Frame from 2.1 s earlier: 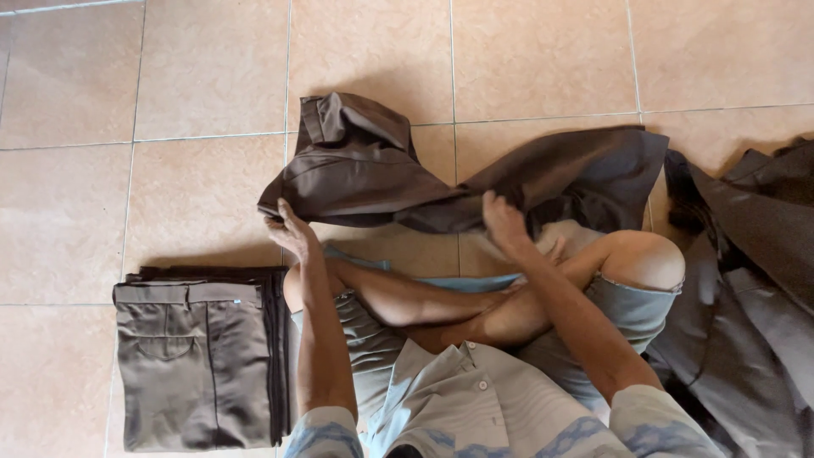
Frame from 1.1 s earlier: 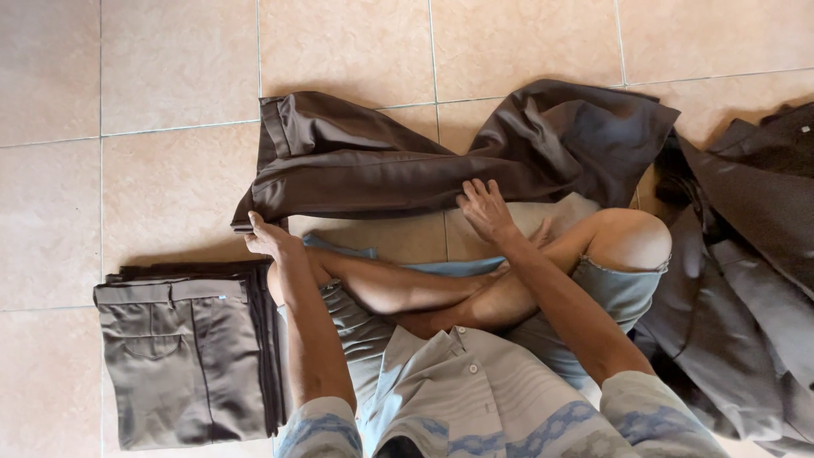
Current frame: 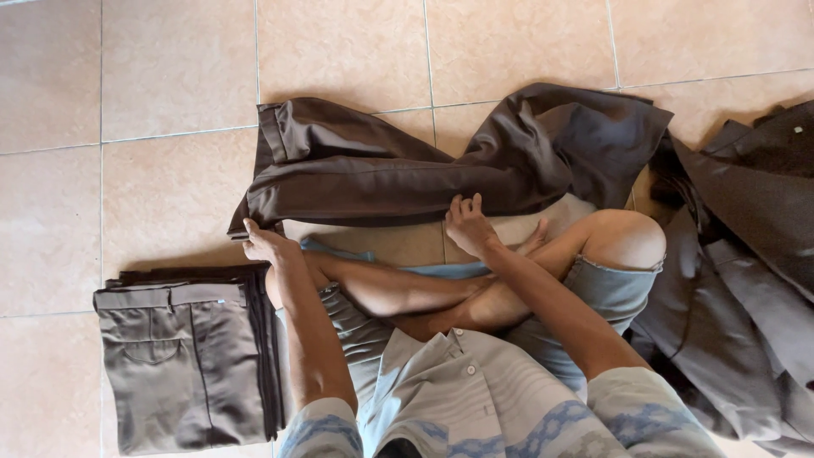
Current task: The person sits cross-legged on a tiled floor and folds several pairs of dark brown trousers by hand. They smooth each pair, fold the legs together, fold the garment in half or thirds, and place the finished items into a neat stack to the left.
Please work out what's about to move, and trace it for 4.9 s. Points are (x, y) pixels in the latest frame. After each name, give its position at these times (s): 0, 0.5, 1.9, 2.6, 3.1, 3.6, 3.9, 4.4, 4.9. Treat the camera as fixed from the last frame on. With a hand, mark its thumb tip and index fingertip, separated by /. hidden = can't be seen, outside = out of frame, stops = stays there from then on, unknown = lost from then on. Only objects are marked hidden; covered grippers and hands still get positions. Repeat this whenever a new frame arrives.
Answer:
dark brown trousers: (448, 181) (448, 172) (422, 150) (393, 98) (396, 163) (373, 169) (376, 168) (370, 170) (369, 172)
left hand: (246, 221)/(248, 225) (260, 216)/(245, 240) (330, 163)/(335, 143) (246, 153)/(246, 137) (351, 208)/(347, 191) (359, 222)/(331, 197) (332, 196)/(316, 181) (334, 187)/(315, 174) (325, 194)/(324, 195)
right hand: (453, 223)/(455, 211) (474, 178)/(474, 171) (493, 166)/(493, 157) (579, 70)/(560, 61) (469, 208)/(476, 193) (502, 168)/(522, 159) (510, 156)/(529, 158) (521, 160)/(524, 173) (522, 163)/(530, 164)

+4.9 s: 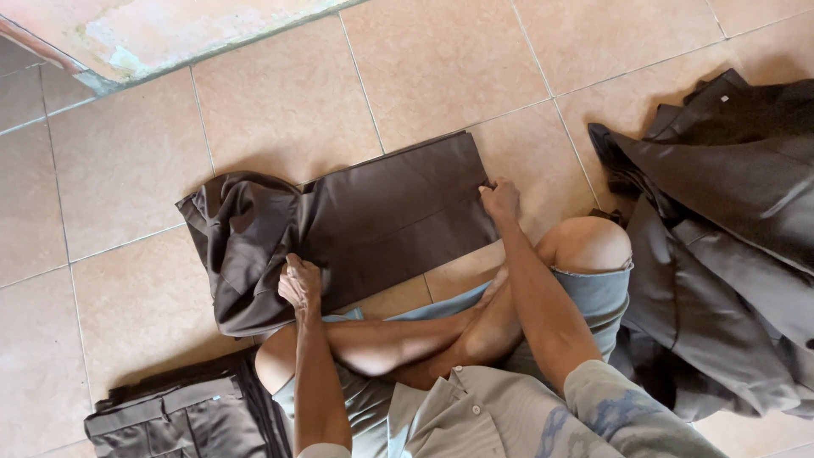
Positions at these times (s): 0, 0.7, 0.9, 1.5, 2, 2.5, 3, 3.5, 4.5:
dark brown trousers: (338, 232) (341, 229) (344, 230) (346, 229) (345, 230) (326, 236) (364, 224) (365, 224) (372, 209)
left hand: (301, 263)/(300, 265) (332, 253)/(316, 240) (368, 264)/(339, 237) (354, 251)/(327, 230) (337, 245)/(304, 234) (349, 262)/(333, 248) (360, 265)/(346, 251) (362, 269)/(345, 254) (377, 273)/(367, 254)
right hand: (483, 188)/(492, 186) (486, 182)/(507, 169) (424, 228)/(421, 200) (476, 172)/(485, 170) (488, 166)/(504, 170) (426, 177)/(438, 191) (505, 167)/(525, 157) (482, 187)/(489, 182) (480, 171)/(500, 162)

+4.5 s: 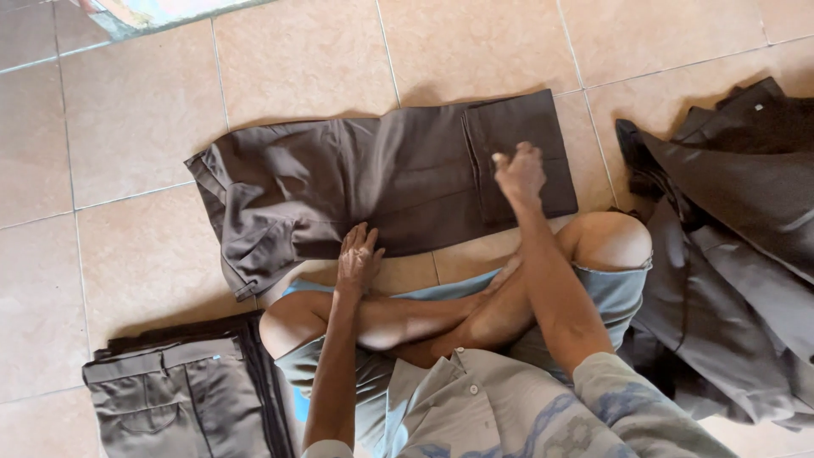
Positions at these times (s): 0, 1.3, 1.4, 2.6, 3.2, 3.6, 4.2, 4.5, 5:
left hand: (384, 250)/(376, 229) (379, 241)/(367, 229) (369, 234)/(358, 224) (270, 220)/(264, 214) (349, 213)/(340, 196) (422, 202)/(413, 201) (417, 208)/(400, 183) (389, 216)/(372, 191) (397, 218)/(385, 199)
right hand: (499, 157)/(520, 149) (544, 149)/(553, 144) (540, 157)/(560, 149) (428, 221)/(439, 186) (429, 221)/(441, 188) (461, 193)/(470, 178) (458, 204)/(474, 178) (447, 204)/(449, 188) (521, 166)/(532, 174)

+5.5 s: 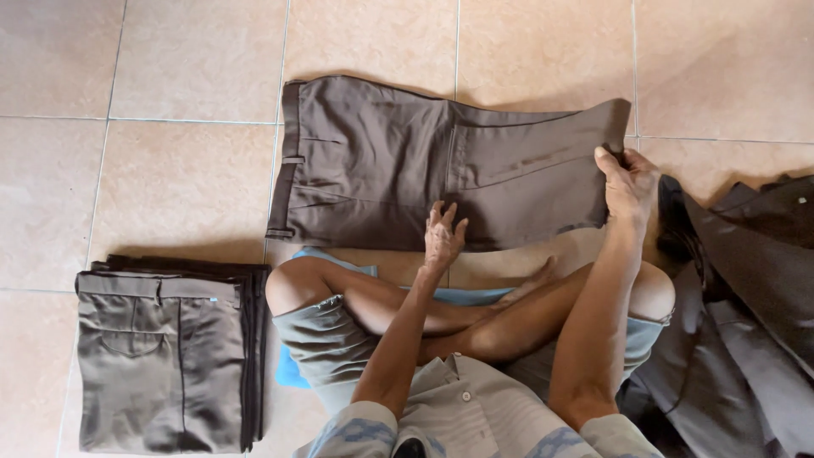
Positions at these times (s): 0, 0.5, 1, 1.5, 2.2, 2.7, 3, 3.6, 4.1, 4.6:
dark brown trousers: (443, 170) (373, 170) (437, 177) (438, 177) (429, 180) (429, 179) (433, 176) (424, 159) (432, 161) (432, 163)
left hand: (466, 220)/(455, 203) (425, 233)/(435, 222) (472, 257)/(470, 255) (384, 196)/(375, 197) (372, 217)/(341, 215) (386, 206)/(372, 193) (402, 192)/(385, 167) (499, 201)/(487, 164) (366, 214)/(350, 204) (362, 216)/(357, 218)
right hand: (598, 156)/(604, 159) (400, 147)/(402, 154) (515, 190)/(528, 192) (521, 194)/(524, 197) (464, 200)/(485, 179) (459, 181)/(486, 164) (432, 178)/(453, 164) (481, 188)/(478, 190) (497, 186)/(521, 170) (510, 192)/(520, 189)

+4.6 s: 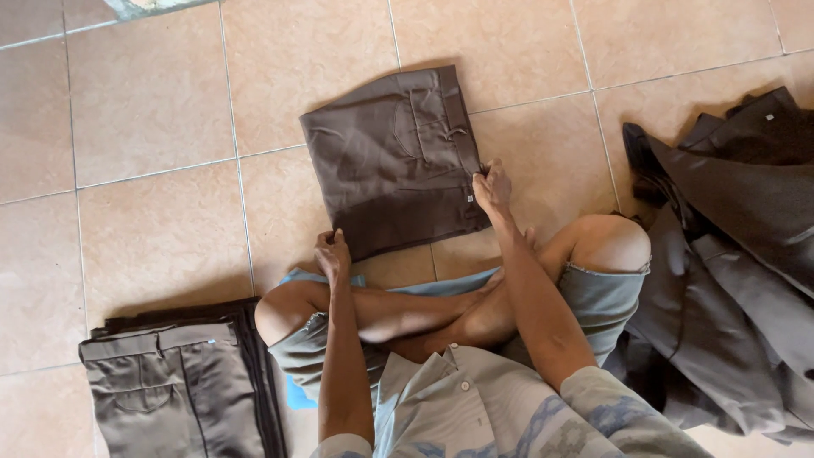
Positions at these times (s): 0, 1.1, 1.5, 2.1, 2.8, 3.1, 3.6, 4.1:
dark brown trousers: (394, 163) (422, 164) (421, 162) (421, 166) (377, 170) stops
left hand: (339, 230)/(334, 233) (365, 210)/(342, 226) (327, 185)/(329, 196) (383, 223)/(363, 228) (357, 217)/(321, 203) (379, 224)/(335, 202) stops
right hand: (478, 174)/(487, 169) (422, 271)/(412, 253) (436, 277)/(418, 261) (428, 270)/(413, 261) (458, 180)/(475, 177) (470, 179)/(478, 178) (404, 193)/(413, 158) (452, 175)/(467, 166)

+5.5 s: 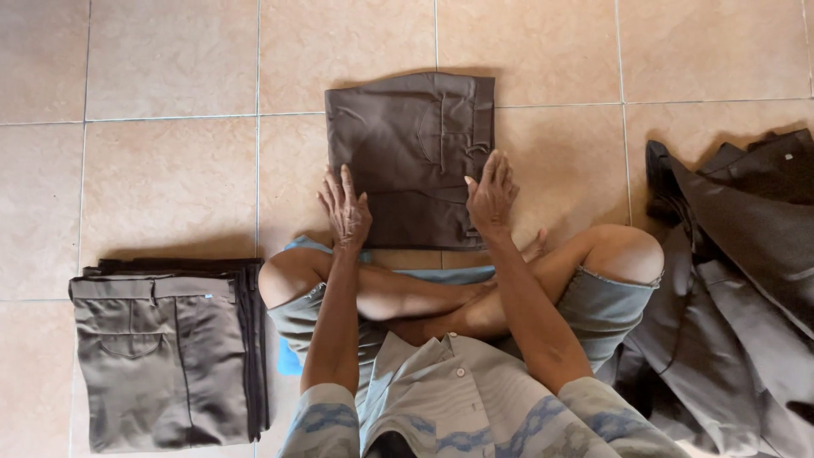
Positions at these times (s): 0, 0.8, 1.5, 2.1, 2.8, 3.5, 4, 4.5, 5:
dark brown trousers: (412, 162) (410, 162) (411, 161) (411, 163) (412, 163) (390, 167) (185, 238) (40, 410) (121, 394)
left hand: (364, 194)/(343, 166) (357, 197)/(324, 185) (359, 189)/(322, 176) (363, 190)/(329, 187) (361, 187)/(332, 187) (327, 186)/(319, 184) (110, 312)/(117, 318) outside outside
right hand: (469, 176)/(495, 153) (466, 181)/(497, 168) (474, 173)/(501, 163) (467, 174)/(500, 171) (473, 172)/(505, 171) (455, 145)/(466, 131) (257, 166)/(260, 156) (61, 307)/(64, 295) (177, 312)/(172, 287)

